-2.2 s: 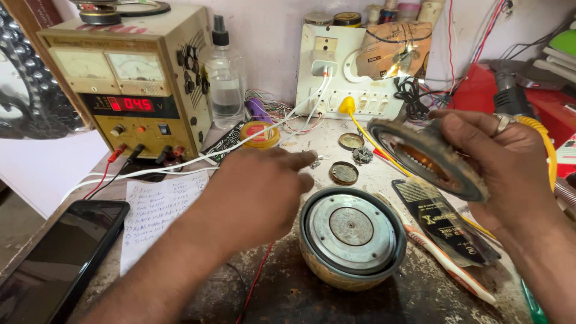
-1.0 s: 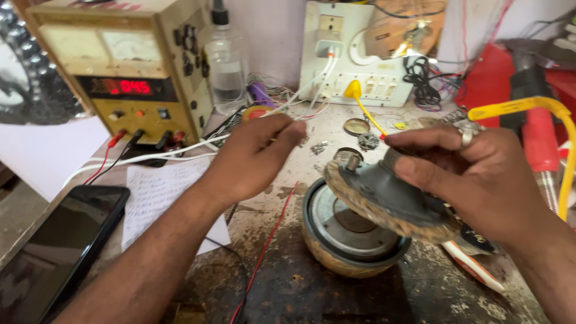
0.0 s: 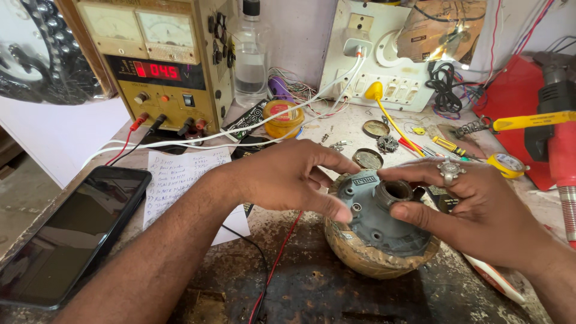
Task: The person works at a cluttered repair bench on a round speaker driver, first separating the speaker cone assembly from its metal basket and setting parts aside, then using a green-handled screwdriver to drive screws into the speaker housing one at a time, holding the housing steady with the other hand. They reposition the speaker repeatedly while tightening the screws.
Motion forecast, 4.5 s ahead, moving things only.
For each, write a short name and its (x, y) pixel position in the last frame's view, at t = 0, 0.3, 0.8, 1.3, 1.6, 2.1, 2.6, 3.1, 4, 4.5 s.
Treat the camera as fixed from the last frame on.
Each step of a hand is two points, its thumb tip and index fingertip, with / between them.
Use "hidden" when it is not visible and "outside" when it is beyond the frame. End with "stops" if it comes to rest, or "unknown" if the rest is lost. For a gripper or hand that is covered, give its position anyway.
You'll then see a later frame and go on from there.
grey speaker driver cover with threaded neck: (384, 214) (384, 212) (383, 213) (384, 215) (382, 213) (384, 211) (376, 190) (379, 194) (383, 199) (381, 199)
tape-wrapped round speaker magnet base: (373, 252) (375, 253) (377, 254) (377, 255) (377, 255) (377, 255) (332, 181) (333, 180) (336, 178) (333, 173)
left hand: (344, 223)/(355, 170) (334, 266)/(360, 145) (340, 266)/(349, 133) (336, 257)/(341, 136) (335, 258)/(342, 137) (333, 262)/(362, 180) (330, 233)/(364, 130) (342, 234)/(364, 133) (346, 218)/(370, 134) (346, 202)/(367, 136)
right hand: (400, 214)/(386, 179) (398, 215)/(387, 177) (390, 217)/(383, 176) (396, 218)/(375, 177) (383, 218)/(384, 181) (417, 284)/(400, 163) (393, 235)/(399, 138) (397, 252)/(403, 135) (410, 249)/(400, 136) (413, 238)/(400, 152)

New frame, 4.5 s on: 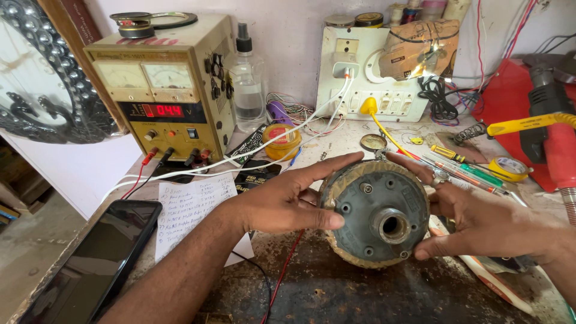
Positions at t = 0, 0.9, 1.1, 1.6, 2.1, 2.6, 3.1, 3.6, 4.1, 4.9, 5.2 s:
grey speaker driver cover with threaded neck: (378, 215) (376, 220) (378, 221) (377, 218) (376, 221) (377, 221) (377, 218) (369, 217) (363, 222) stops
tape-wrapped round speaker magnet base: (328, 193) (341, 179) (341, 179) (341, 176) (338, 180) (338, 180) (336, 178) (332, 176) (328, 178) stops
left hand: (339, 222)/(358, 156) (338, 195)/(357, 159) (340, 194)/(359, 160) (342, 188)/(359, 158) (341, 220)/(361, 161) (343, 218)/(361, 163) (341, 214)/(360, 161) (326, 185)/(345, 164) (327, 184)/(351, 165) (330, 219)/(358, 163) (331, 219)/(361, 164)
right hand: (416, 252)/(397, 166) (413, 257)/(402, 178) (418, 250)/(397, 170) (410, 212)/(400, 171) (409, 224)/(392, 166) (409, 231)/(388, 164) (401, 267)/(383, 165) (381, 256)/(375, 206) (377, 259)/(375, 213) (377, 261)/(370, 218) (381, 265)/(373, 207)

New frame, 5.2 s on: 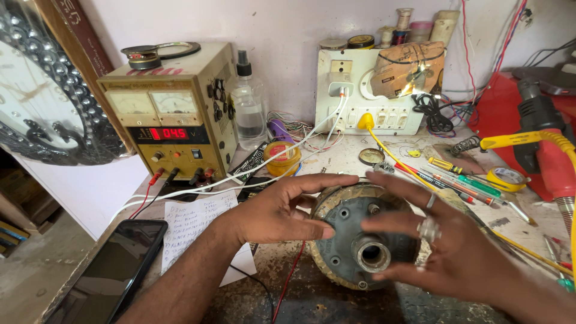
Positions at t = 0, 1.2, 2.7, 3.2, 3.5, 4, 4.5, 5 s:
grey speaker driver cover with threaded neck: (363, 238) (370, 229) (359, 244) (359, 245) (361, 244) (359, 245) (354, 243) (364, 244)
tape-wrapped round speaker magnet base: (325, 198) (327, 209) (353, 289) (369, 289) (373, 292) (368, 292) (346, 284) (369, 287)
green-handled screwdriver: hidden hidden hidden (569, 300) (569, 300) (569, 300) (572, 282) (574, 264)
black Super X packet: (465, 205) (465, 205) (465, 205) (476, 232) (475, 233) (472, 179) (447, 191) (447, 191)
left hand: (330, 236)/(357, 180) (338, 218)/(353, 178) (329, 232)/(336, 204) (362, 308)/(352, 178) (367, 311)/(354, 168) (360, 311)/(351, 169) (322, 197)/(332, 163) (365, 314)/(346, 182)
right hand: (381, 280)/(369, 223) (401, 244)/(384, 199) (394, 240)/(389, 223) (459, 211)/(476, 202) (453, 247)/(461, 200) (468, 171)/(479, 153) (540, 315)/(573, 309) (575, 275)/outside

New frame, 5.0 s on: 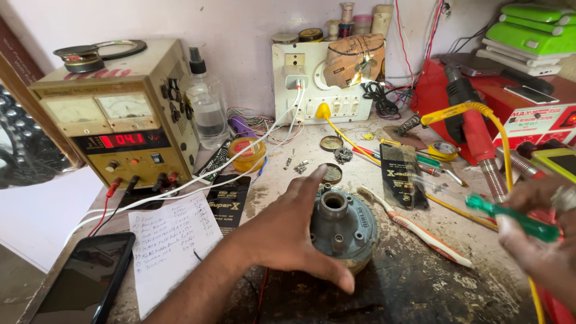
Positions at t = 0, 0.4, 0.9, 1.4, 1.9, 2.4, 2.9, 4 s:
grey speaker driver cover with threaded neck: (338, 223) (338, 222) (342, 250) (343, 255) (352, 254) (353, 250) (352, 254) (357, 250)
tape-wrapped round speaker magnet base: (347, 261) (348, 263) (320, 257) (296, 252) hidden hidden hidden hidden
green-handled screwdriver: (500, 212) (438, 136) (401, 169) (392, 204) (323, 154) (317, 145) (402, 202) (433, 188)
left hand: (347, 284)/(316, 170) (348, 285)/(321, 168) (311, 256)/(333, 190) (308, 272)/(277, 245) (315, 278)/(309, 209) (314, 275)/(320, 198) (342, 293)/(329, 196) (367, 298)/(342, 185)
right hand: (501, 222)/(514, 212) (446, 100)/(446, 95) (383, 183)/(376, 164) (366, 207)/(356, 209) (314, 171)/(319, 164) (309, 165)/(308, 160) (384, 227)/(379, 231) (480, 127)/(455, 135)

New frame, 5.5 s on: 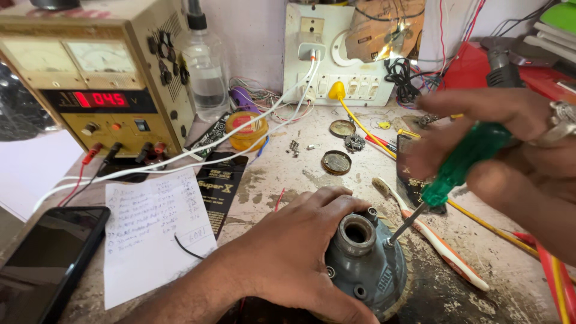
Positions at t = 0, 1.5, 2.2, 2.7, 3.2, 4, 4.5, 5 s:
grey speaker driver cover with threaded neck: (362, 259) (357, 257) (358, 257) (359, 258) (358, 256) (358, 256) (359, 255) (344, 259)
green-handled screwdriver: (443, 187) (448, 180) (448, 181) (431, 187) (431, 176) (431, 188) (441, 188) (368, 98)
left hand: outside/(363, 201) (360, 315)/(364, 203) (359, 319)/(363, 200) (359, 323)/(363, 204) (359, 317)/(362, 203) (358, 316)/(362, 202) (358, 321)/(362, 203) outside/(326, 203)
right hand: (462, 188)/(453, 119) (463, 179)/(456, 99) (477, 157)/(455, 90) (468, 158)/(426, 120) (451, 181)/(454, 103) (441, 203)/(455, 121) (440, 206)/(482, 131) (367, 130)/(361, 117)

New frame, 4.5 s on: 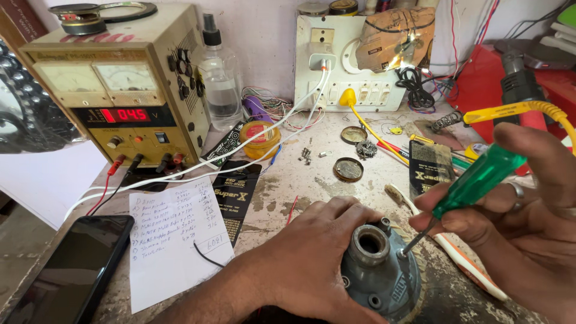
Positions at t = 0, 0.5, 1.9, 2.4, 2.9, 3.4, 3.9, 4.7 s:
grey speaker driver cover with threaded neck: (376, 267) (362, 272) (350, 270) (350, 270) (350, 270) (350, 270) (350, 270) (354, 267)
tape-wrapped round speaker magnet base: hidden (362, 318) (324, 291) stops
green-handled screwdriver: (457, 198) (381, 107) (360, 144) (368, 160) (364, 170) (358, 225) (354, 255) (357, 179)
small silver screw: hidden hidden (341, 168) (346, 190) (343, 195) hidden hidden (324, 256)
left hand: outside/(377, 212) outside/(341, 211) (325, 167)/(317, 144) (333, 196)/(331, 158) (336, 213)/(340, 148) (297, 247)/(318, 194) (311, 256)/(323, 216) (327, 249)/(346, 216)
right hand: (456, 216)/(498, 141) (380, 138)/(374, 125) (349, 172)/(336, 160) (356, 192)/(347, 185) (361, 199)/(346, 194) (361, 242)/(340, 224) (357, 265)/(337, 256) (369, 190)/(362, 99)

